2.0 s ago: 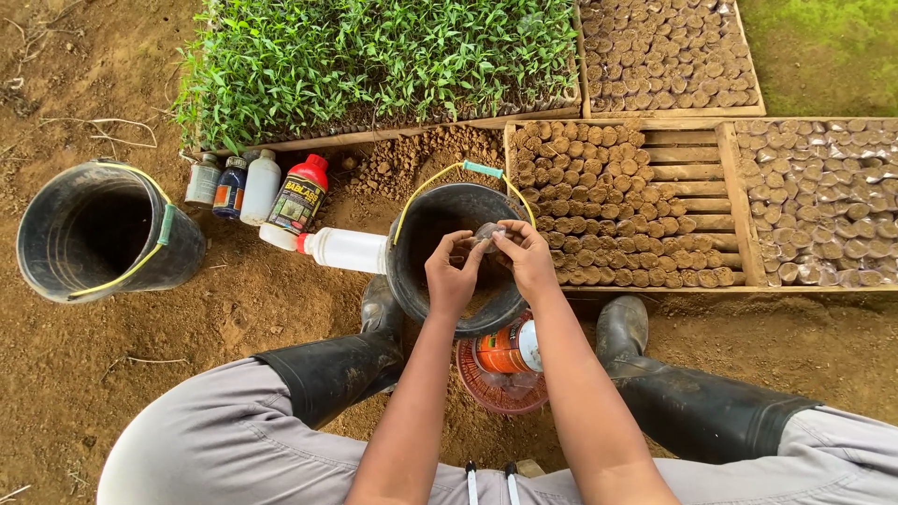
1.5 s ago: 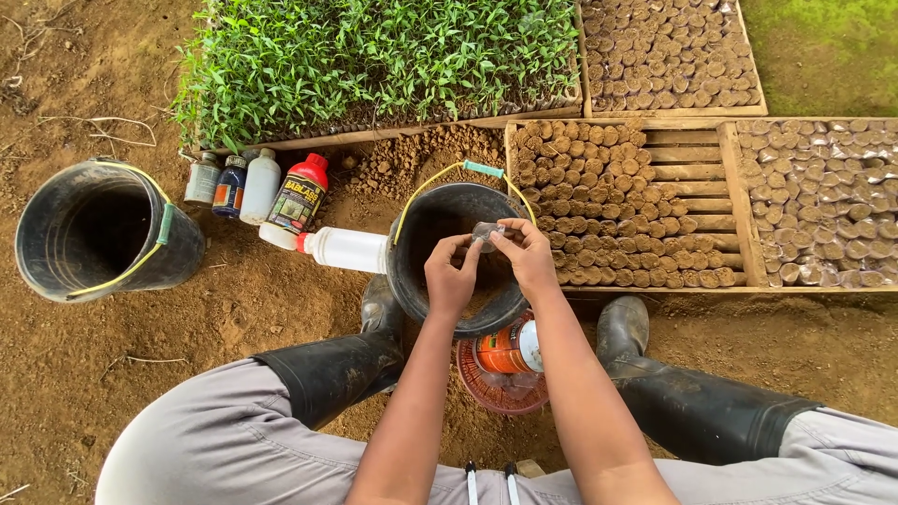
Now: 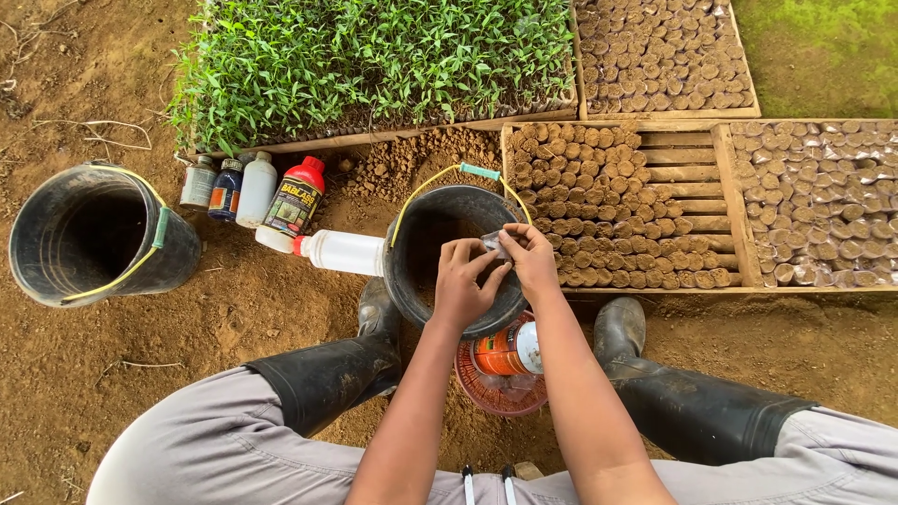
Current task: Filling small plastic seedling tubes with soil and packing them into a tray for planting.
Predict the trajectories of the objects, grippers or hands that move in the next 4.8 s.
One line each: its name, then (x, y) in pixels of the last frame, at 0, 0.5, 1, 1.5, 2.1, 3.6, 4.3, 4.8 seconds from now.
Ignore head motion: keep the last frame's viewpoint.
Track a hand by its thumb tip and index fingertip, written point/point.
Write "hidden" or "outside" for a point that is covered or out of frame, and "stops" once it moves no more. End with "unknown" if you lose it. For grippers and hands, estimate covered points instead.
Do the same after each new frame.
small plastic seedling tube: (495, 244) (496, 244) (481, 240) (457, 249) (449, 256) (447, 260) (459, 260) (460, 262)
left hand: (507, 267)/(498, 255) (509, 275)/(499, 256) (494, 268)/(483, 253) (467, 290)/(461, 263) (457, 295)/(455, 270) (449, 299)/(456, 271) (457, 298)/(465, 273) (464, 298)/(469, 273)
right hand: (502, 233)/(505, 227) (505, 230)/(505, 227) (500, 239)/(504, 233) (453, 315)/(440, 293) (477, 295)/(470, 286) (464, 317)/(460, 302) (470, 261)/(465, 252) (482, 263)/(465, 259)

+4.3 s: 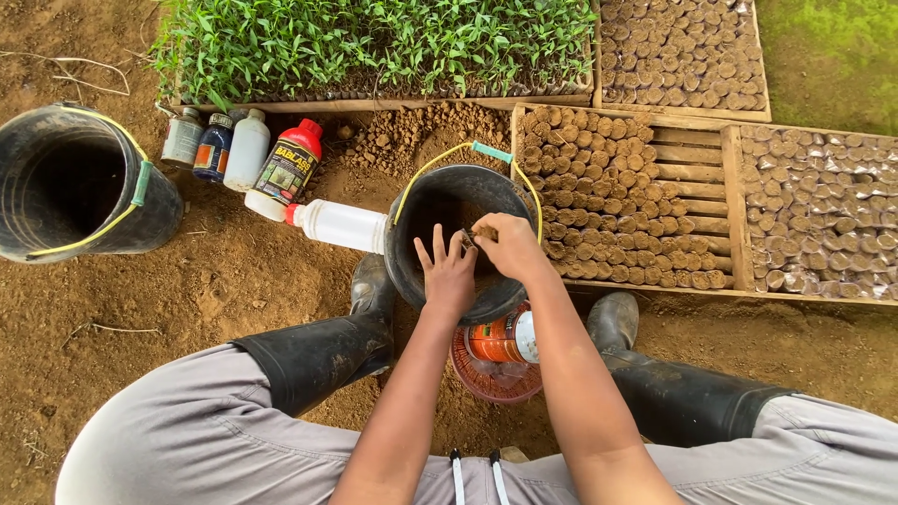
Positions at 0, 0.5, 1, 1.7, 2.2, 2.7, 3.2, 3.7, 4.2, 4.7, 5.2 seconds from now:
small plastic seedling tube: (466, 240) (468, 242) (457, 239) (458, 239) (461, 242) (465, 241) (458, 237) (457, 241) (462, 239) (481, 234) (485, 231)
left hand: (461, 278)/(471, 253) (467, 278)/(474, 254) (456, 281)/(464, 253) (454, 286)/(465, 252) (458, 282)/(469, 258) (460, 281)/(472, 261) (453, 282)/(464, 251) (456, 285)/(464, 252) (459, 280)/(469, 254) (474, 275)/(482, 247) (489, 269)/(489, 234)
right hand: (480, 241)/(476, 232) (493, 244)/(475, 239) (497, 245)/(477, 236) (476, 290)/(470, 282) (473, 242)/(463, 231) (485, 254)/(468, 246) (462, 300)/(452, 289) (482, 246)/(474, 239) (485, 246)/(465, 240) (496, 229)/(488, 221) (496, 231)/(491, 217)

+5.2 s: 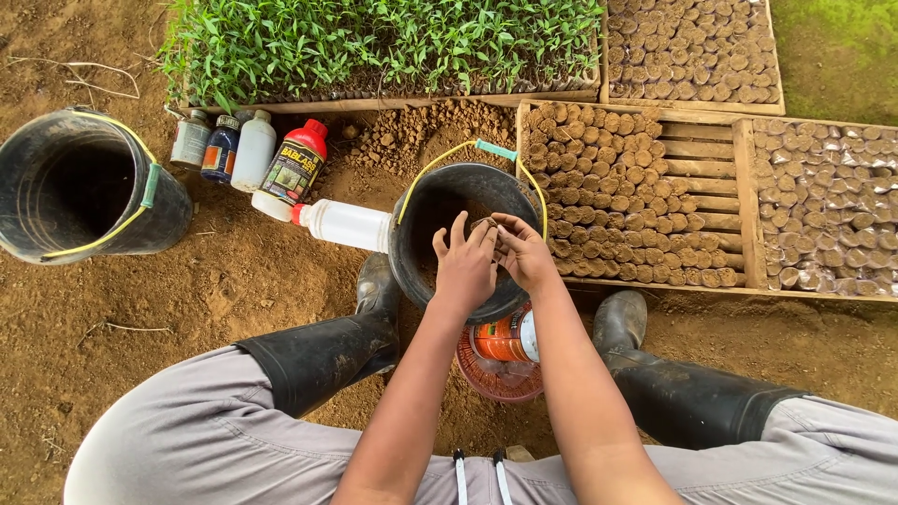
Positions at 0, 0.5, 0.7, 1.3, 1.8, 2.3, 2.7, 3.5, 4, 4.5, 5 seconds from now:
small plastic seedling tube: (487, 229) (491, 227) (476, 230) (458, 231) (467, 236) (469, 236) (466, 237) (468, 238) (465, 235) (485, 243) (488, 242)
left hand: (491, 267)/(491, 231) (505, 247)/(465, 204) (500, 236)/(474, 213) (474, 233)/(463, 216) (481, 237)/(474, 216) (483, 238)/(475, 219) (480, 237)/(469, 218) (491, 241)/(474, 219) (488, 236)/(472, 215) (500, 252)/(494, 228) (499, 250)/(497, 229)
right hand: (498, 228)/(493, 214) (501, 228)/(495, 214) (490, 232)/(489, 225) (466, 235)/(466, 232) (478, 220)/(463, 232) (480, 215)/(465, 241) (479, 218)/(468, 225) (461, 299)/(462, 283) (508, 223)/(498, 228) (559, 176)/(525, 203) (551, 176)/(524, 217)

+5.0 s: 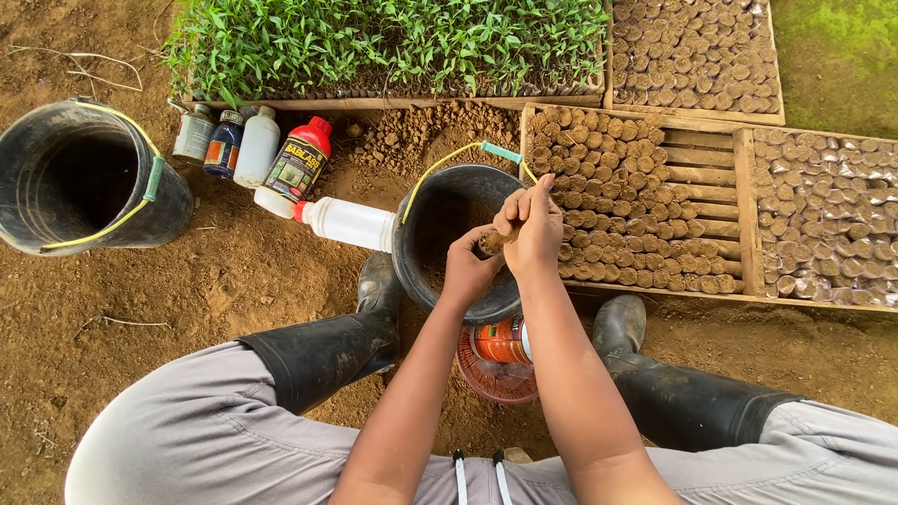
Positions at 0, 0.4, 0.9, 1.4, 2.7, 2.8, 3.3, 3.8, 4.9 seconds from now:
small plastic seedling tube: (491, 243) (491, 243) (488, 243) (491, 242) (472, 236) (472, 237) (466, 231) (476, 240) hidden
left hand: (501, 252)/(500, 230) (502, 252)/(504, 230) (498, 254)/(501, 228) (507, 252)/(501, 224) (480, 232)/(483, 226) (482, 232)/(485, 226) (473, 227)/(475, 219) (464, 218)/(484, 223) (478, 231)/(504, 272)
right hand: (556, 179)/(528, 219) (552, 180)/(526, 219) (545, 179)/(520, 217) (511, 184)/(491, 205) (463, 288)/(467, 282) (458, 292)/(459, 288) (485, 258)/(481, 246) (528, 182)/(511, 193) (478, 210)/(490, 223)

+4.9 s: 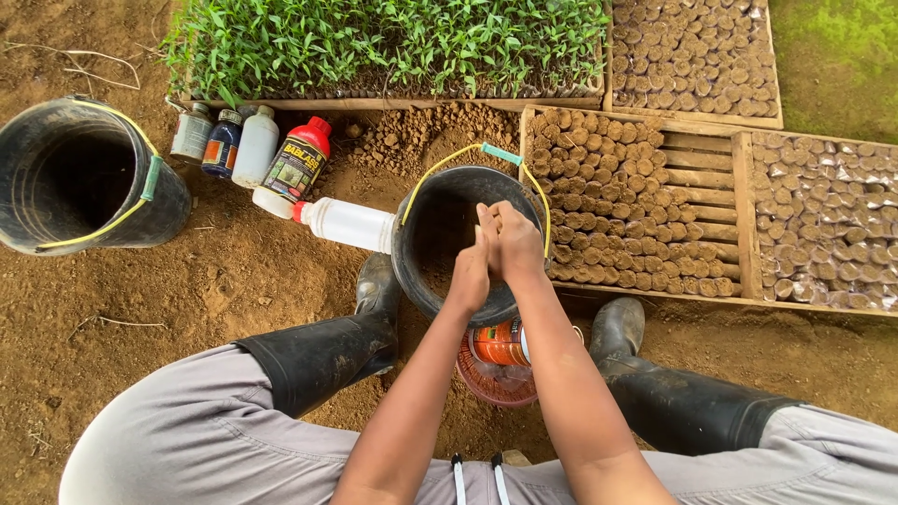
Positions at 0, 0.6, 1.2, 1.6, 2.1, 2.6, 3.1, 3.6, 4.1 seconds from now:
small plastic seedling tube: hidden (494, 240) (538, 229) (593, 235) (663, 226) (667, 183) (648, 184) hidden hidden
left hand: (478, 231)/(503, 272) (494, 236)/(496, 230) (499, 219)/(522, 209) (572, 244)/(542, 216) (536, 259)/(501, 247) (535, 256)/(504, 243) (538, 259)/(502, 247) (557, 256)/(508, 246) (458, 242)/(440, 234)
right hand: (477, 210)/(489, 223) (534, 183)/(520, 190) (521, 231)/(533, 218) (587, 240)/(588, 228) (646, 228)/(658, 220) (662, 185)/(665, 181) (654, 179)/(649, 183) (654, 158)/(655, 156) (479, 228)/(478, 225)

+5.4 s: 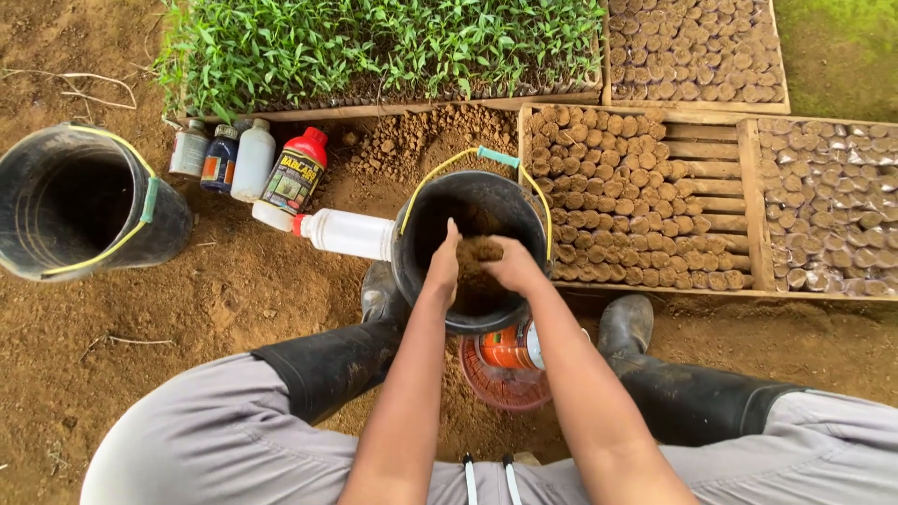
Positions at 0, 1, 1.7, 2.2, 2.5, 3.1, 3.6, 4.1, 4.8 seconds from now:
orange and white bottle: (515, 346) (515, 346) (515, 346) (547, 356) (545, 373) stops
bunch of empty plastic tubes: hidden hidden hidden hidden hidden hidden (535, 334) (510, 282) (462, 271)
left hand: (453, 218)/(458, 230) (493, 263)/(482, 253) (502, 304)/(493, 299) (522, 374)/(533, 324) (509, 367)/(525, 346) (526, 352)/(507, 346) (525, 347)/(504, 342) (535, 310)/(517, 284) (462, 267)/(466, 279)
right hand: (481, 266)/(478, 251) (515, 250)/(517, 250) (502, 255)/(500, 256) (536, 317)/(526, 316) (530, 333)/(527, 331) (523, 332)/(519, 328) (545, 331)/(540, 329) (526, 281)/(525, 278) (473, 301)/(488, 271)

